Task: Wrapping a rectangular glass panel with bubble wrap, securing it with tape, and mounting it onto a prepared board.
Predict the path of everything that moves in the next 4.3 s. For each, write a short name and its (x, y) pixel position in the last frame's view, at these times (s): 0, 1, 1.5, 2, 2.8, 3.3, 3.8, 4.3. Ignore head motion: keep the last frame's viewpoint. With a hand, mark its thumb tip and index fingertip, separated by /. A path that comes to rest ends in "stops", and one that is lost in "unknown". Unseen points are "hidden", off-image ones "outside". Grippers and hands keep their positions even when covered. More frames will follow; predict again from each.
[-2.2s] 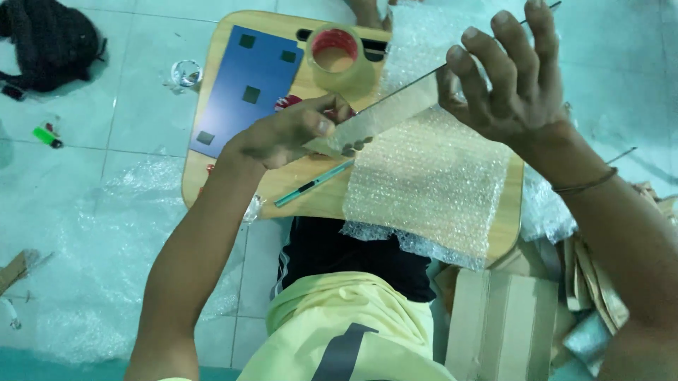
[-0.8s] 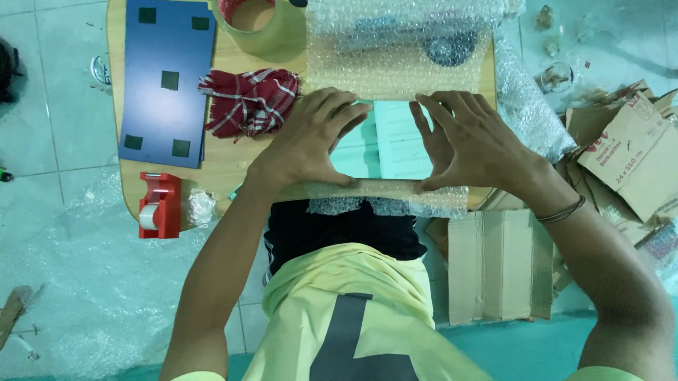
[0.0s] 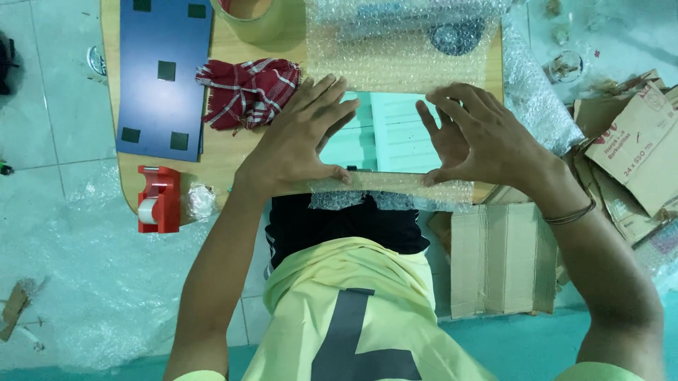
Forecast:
red plaid cloth: (248, 93) (248, 93) (248, 93) (279, 80) (359, 141) (331, 128) (326, 124) (337, 128)
left hand: (358, 187)/(357, 105) (246, 202)/(232, 180) (237, 175)/(230, 154) (275, 102)/(281, 76) (375, 191)/(374, 171) (343, 164)/(355, 145) (337, 155)/(352, 149) (363, 173)/(360, 158)
right hand: (429, 187)/(432, 97) (450, 164)/(495, 111) (448, 159)/(489, 112) (447, 169)/(489, 113) (442, 169)/(487, 112) (438, 166)/(485, 114) (428, 186)/(470, 119) (423, 187)/(471, 121)

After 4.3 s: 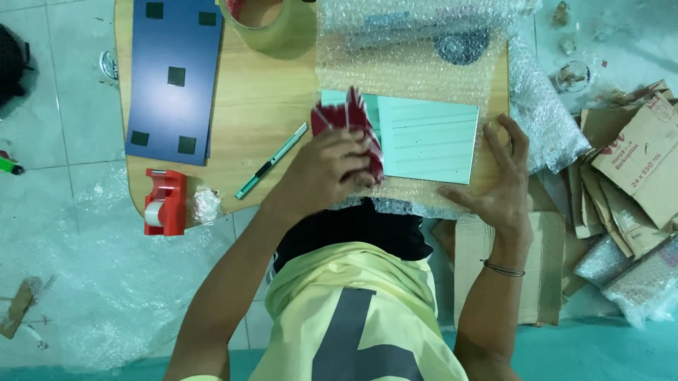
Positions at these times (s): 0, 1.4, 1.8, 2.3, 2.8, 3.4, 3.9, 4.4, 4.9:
red plaid cloth: (349, 131) (356, 101) (378, 113) (398, 120) (406, 108) (424, 117) (431, 129) (430, 111) (437, 101)
left hand: (373, 175)/(370, 160) (392, 115)/(392, 114) (407, 134)/(407, 135) (427, 144)/(427, 144) (431, 128)/(435, 127) (451, 141)/(452, 143) (458, 156)/(462, 155) (455, 132)/(462, 134) (466, 121)/(468, 125)
right hand: (433, 190)/(483, 124) (436, 190)/(478, 128) (436, 192)/(479, 129) (436, 191)/(484, 125) (436, 193)/(488, 124) (432, 195)/(489, 126) (435, 192)/(499, 121) stops

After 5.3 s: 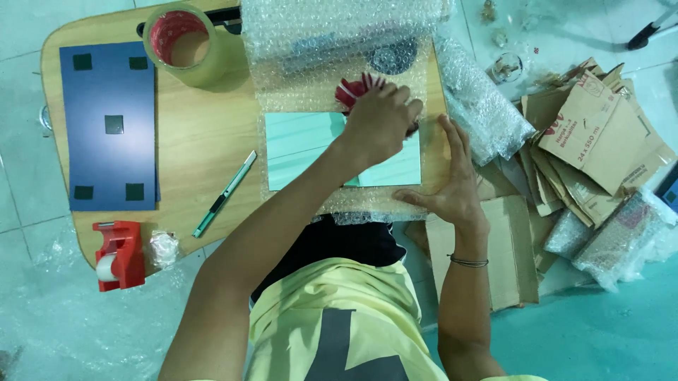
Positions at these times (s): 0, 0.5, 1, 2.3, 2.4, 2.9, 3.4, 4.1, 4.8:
red plaid cloth: (373, 103) (360, 102) (357, 108) (353, 106) (355, 128) (301, 114) (293, 104) (277, 145) (293, 153)
left hand: (398, 116)/(407, 112) (387, 116)/(394, 111) (394, 119)/(390, 120) (387, 117)/(392, 115) (389, 142)/(394, 140) (336, 120)/(341, 119) (330, 110)/(332, 108) (307, 152)/(313, 154) (314, 160)/(291, 131)

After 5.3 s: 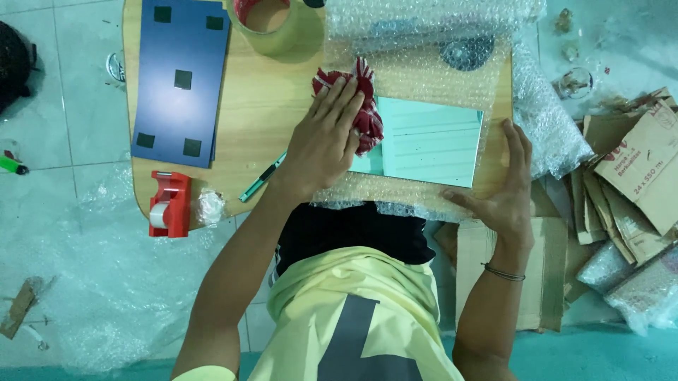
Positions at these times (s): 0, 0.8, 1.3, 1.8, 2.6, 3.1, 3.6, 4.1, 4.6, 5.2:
red plaid cloth: (350, 106) (354, 157) (355, 161) (371, 156) (337, 159) (435, 169) (430, 171) (337, 162) (446, 178) (335, 133)
teal utility knife: (272, 169) (272, 169) (272, 169) (272, 169) (272, 169) (272, 169) (272, 169) (272, 169) (272, 169) (261, 185)
left hand: (354, 127)/(361, 93) (370, 179)/(367, 157) (371, 185)/(360, 172) (390, 180)/(378, 166) (346, 178)/(344, 160) (444, 204)/(449, 170) (432, 201)/(434, 178) (338, 181)/(344, 168) (456, 203)/(467, 191) (339, 146)/(339, 134)

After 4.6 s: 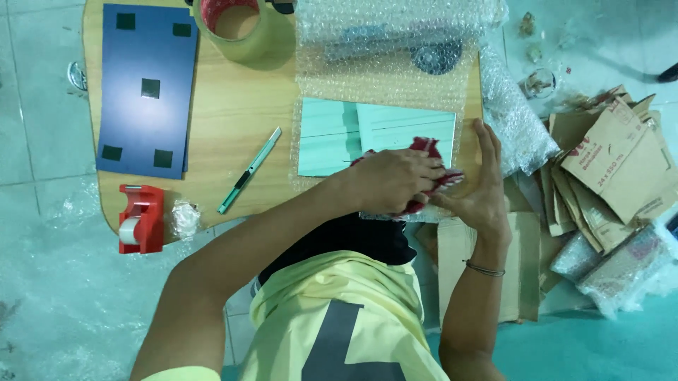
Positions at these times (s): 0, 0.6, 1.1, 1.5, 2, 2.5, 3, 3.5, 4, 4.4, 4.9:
red plaid cloth: (424, 175) (311, 134) (434, 142) (381, 132) (320, 162) (408, 171) (431, 155) (332, 145) (345, 137) (437, 137) (423, 167)
teal utility knife: (250, 170) (243, 189) (275, 163) stops
left hand: (434, 198)/(445, 186) (316, 147)/(316, 135) (455, 166)/(455, 155) (393, 145)/(393, 141) (325, 184)/(324, 172) (418, 189)/(416, 179) (440, 179)/(435, 168) (339, 161)/(338, 154) (359, 151)/(355, 144) (446, 159)/(454, 135) (435, 179)/(434, 171)
right hand: (419, 198)/(478, 121) (419, 196)/(476, 121) (419, 203)/(483, 124) (420, 200)/(491, 122) (421, 199)/(485, 120) (421, 198)/(486, 120) (421, 200)/(483, 123) (423, 198)/(482, 122) (422, 197)/(480, 122) (422, 198)/(491, 120) (420, 201)/(509, 123)

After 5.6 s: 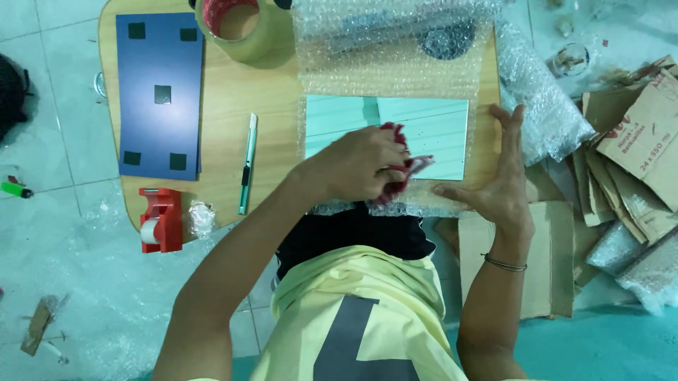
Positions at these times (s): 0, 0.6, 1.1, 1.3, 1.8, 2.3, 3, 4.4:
red plaid cloth: (396, 164) (327, 153) (352, 124) (389, 123) (421, 131) (224, 136) (314, 111) (188, 131)
left hand: (411, 180)/(396, 183) (339, 159)/(328, 162) (367, 134)/(364, 118) (403, 134)/(404, 118) (433, 141)/(434, 125) (236, 120)/(243, 107) (333, 111)/(327, 100) (325, 185)/(336, 107)
right hand: (430, 195)/(520, 104) (434, 192)/(510, 102) (433, 191)/(521, 102) (431, 188)/(519, 103) (432, 189)/(517, 105) (437, 188)/(513, 99) (437, 186)/(500, 103) (451, 196)/(450, 88)

